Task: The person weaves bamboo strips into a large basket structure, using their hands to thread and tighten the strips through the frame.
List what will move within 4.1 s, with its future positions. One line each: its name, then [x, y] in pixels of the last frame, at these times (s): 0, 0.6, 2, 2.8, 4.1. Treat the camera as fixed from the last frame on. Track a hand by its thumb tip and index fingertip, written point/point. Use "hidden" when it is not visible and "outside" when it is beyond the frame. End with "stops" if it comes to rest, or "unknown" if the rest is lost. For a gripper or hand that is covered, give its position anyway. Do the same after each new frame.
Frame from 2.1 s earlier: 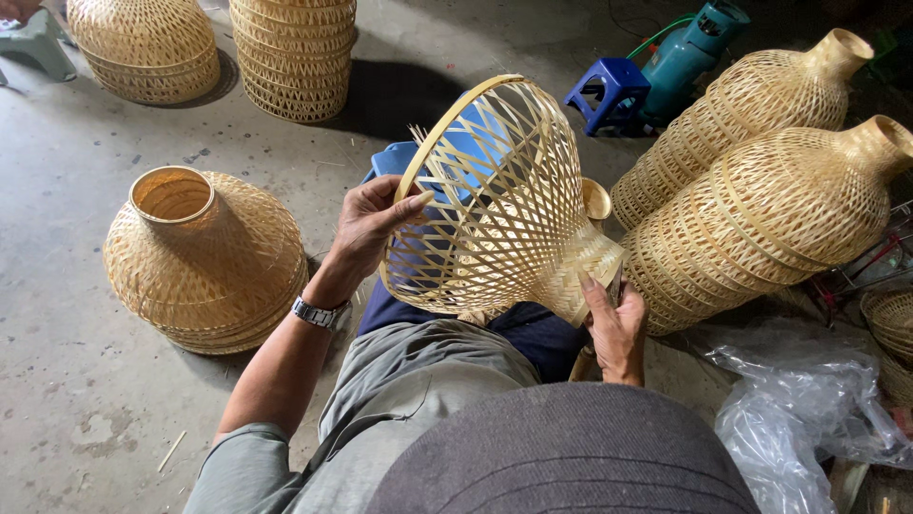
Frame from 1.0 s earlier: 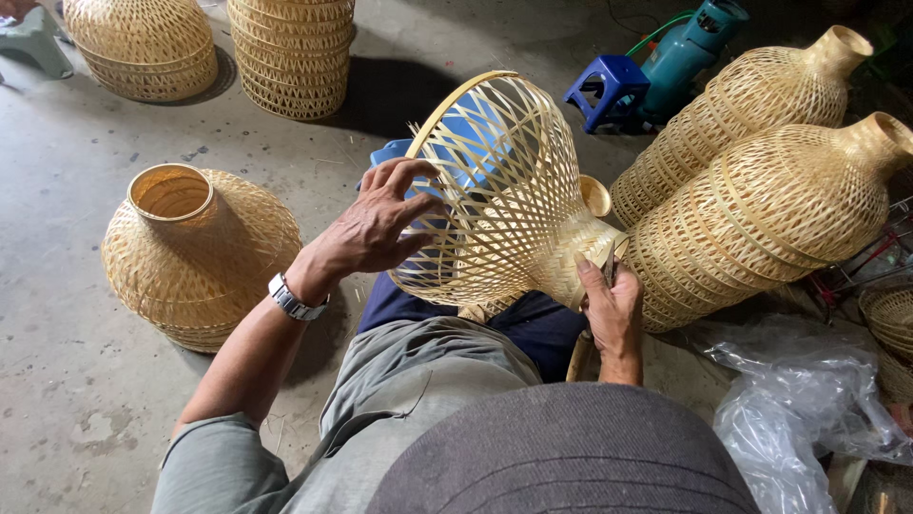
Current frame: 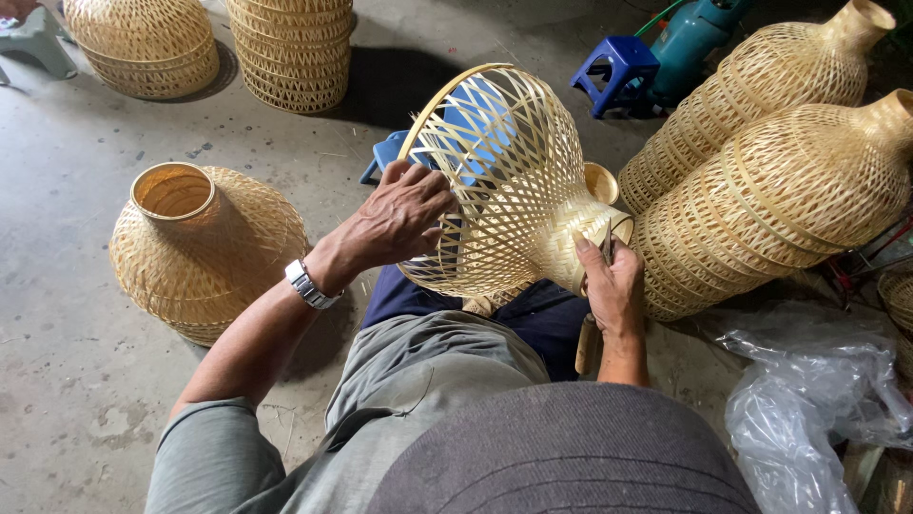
small knife with wooden handle: [601, 277] [603, 281] [599, 309] [592, 306] [510, 267]
left hand: [435, 233]/[453, 208] [416, 205]/[404, 168] [414, 172]/[416, 166] [424, 173]/[427, 163] [442, 189]/[442, 175]
right hand: [580, 239]/[576, 256] [584, 249]/[578, 257] [569, 281]/[587, 302] [550, 285]/[570, 262] [465, 250]/[476, 211]

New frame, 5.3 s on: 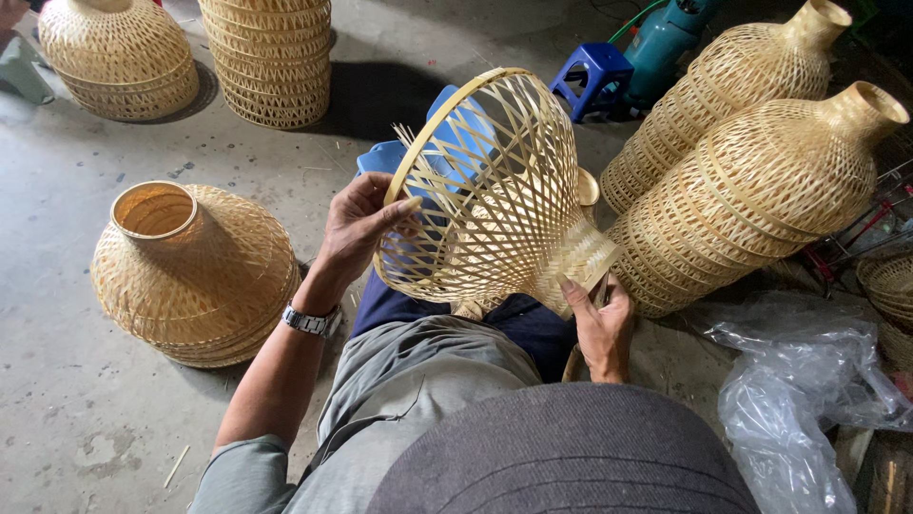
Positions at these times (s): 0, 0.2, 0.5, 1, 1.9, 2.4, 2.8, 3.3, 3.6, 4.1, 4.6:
small knife with wooden handle: [593, 311] [592, 311] [593, 313] [590, 316] [590, 313] [591, 311] [613, 312] [592, 318] stops
left hand: [407, 204]/[407, 189] [404, 200]/[405, 187] [405, 204]/[405, 188] [398, 186]/[410, 174] [407, 188]/[411, 176] [409, 187]/[412, 175] [403, 183]/[410, 169] [400, 194]/[405, 167] [396, 195]/[408, 171] [392, 184]/[417, 167] [409, 188]/[419, 163]
right hand: [566, 283]/[572, 283] [567, 282]/[572, 278] [569, 283]/[575, 277] [565, 291]/[571, 281] [566, 283]/[583, 278] [568, 282]/[573, 274] [588, 280]/[600, 291] [563, 292]/[571, 292] [560, 291]/[569, 292] [567, 287]/[576, 293] [568, 284]/[573, 284]

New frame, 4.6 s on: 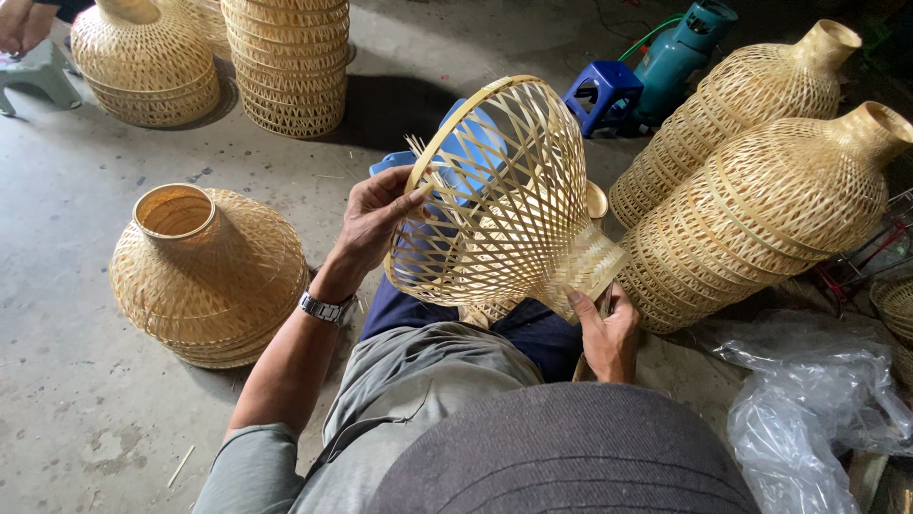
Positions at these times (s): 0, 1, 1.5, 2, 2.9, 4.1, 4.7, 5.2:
open-weave bamboo basket with narrow neck: [501, 207] [500, 207] [500, 206] [488, 197] [483, 202] stops
small knife with wooden handle: [601, 321] [598, 320] [597, 319] [587, 308] [579, 309] [575, 312] stops
left hand: [419, 194]/[429, 171] [403, 185]/[421, 169] [414, 197]/[423, 172] [393, 189]/[402, 167] [389, 201]/[384, 170] [421, 232]/[407, 206] [383, 190]/[384, 155] [382, 188]/[389, 160]
right hand: [574, 292]/[579, 293] [573, 291]/[580, 294] [571, 289]/[579, 291] [561, 281]/[571, 286] [548, 282]/[557, 289] [545, 286]/[555, 287] [544, 291]/[556, 301] [546, 290]/[557, 301]

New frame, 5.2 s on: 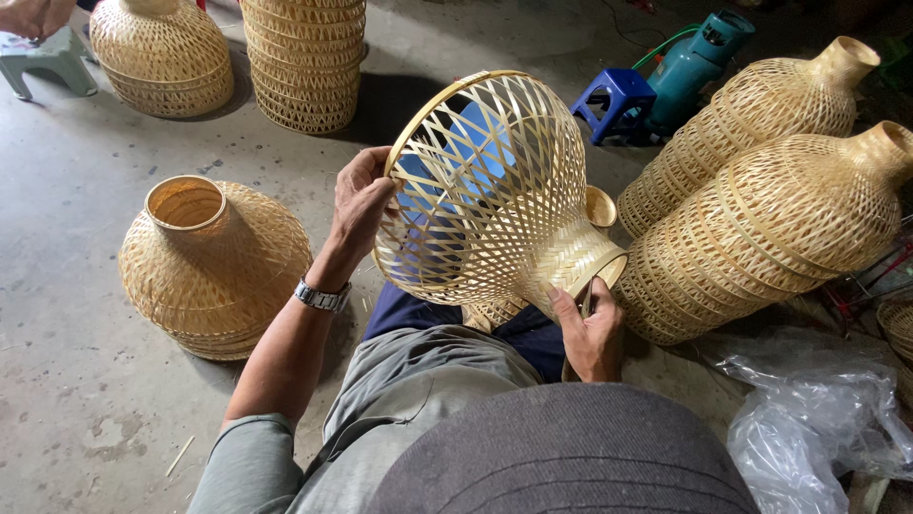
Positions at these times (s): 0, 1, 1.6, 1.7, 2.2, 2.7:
open-weave bamboo basket with narrow neck: [496, 203] [495, 205] [495, 205] [494, 205] [534, 212] [523, 221]
small knife with wooden handle: [583, 317] [593, 320] [592, 317] [592, 317] [636, 324] [630, 319]
left hand: [395, 181]/[403, 154] [403, 175]/[414, 158] [404, 185]/[417, 158] [405, 189]/[419, 158] [427, 203]/[432, 168] [421, 208]/[429, 177]
right hand: [555, 290]/[566, 302] [567, 291]/[574, 288] [571, 286]/[585, 307] [571, 285]/[586, 309] [611, 294]/[626, 323] [603, 285]/[616, 311]

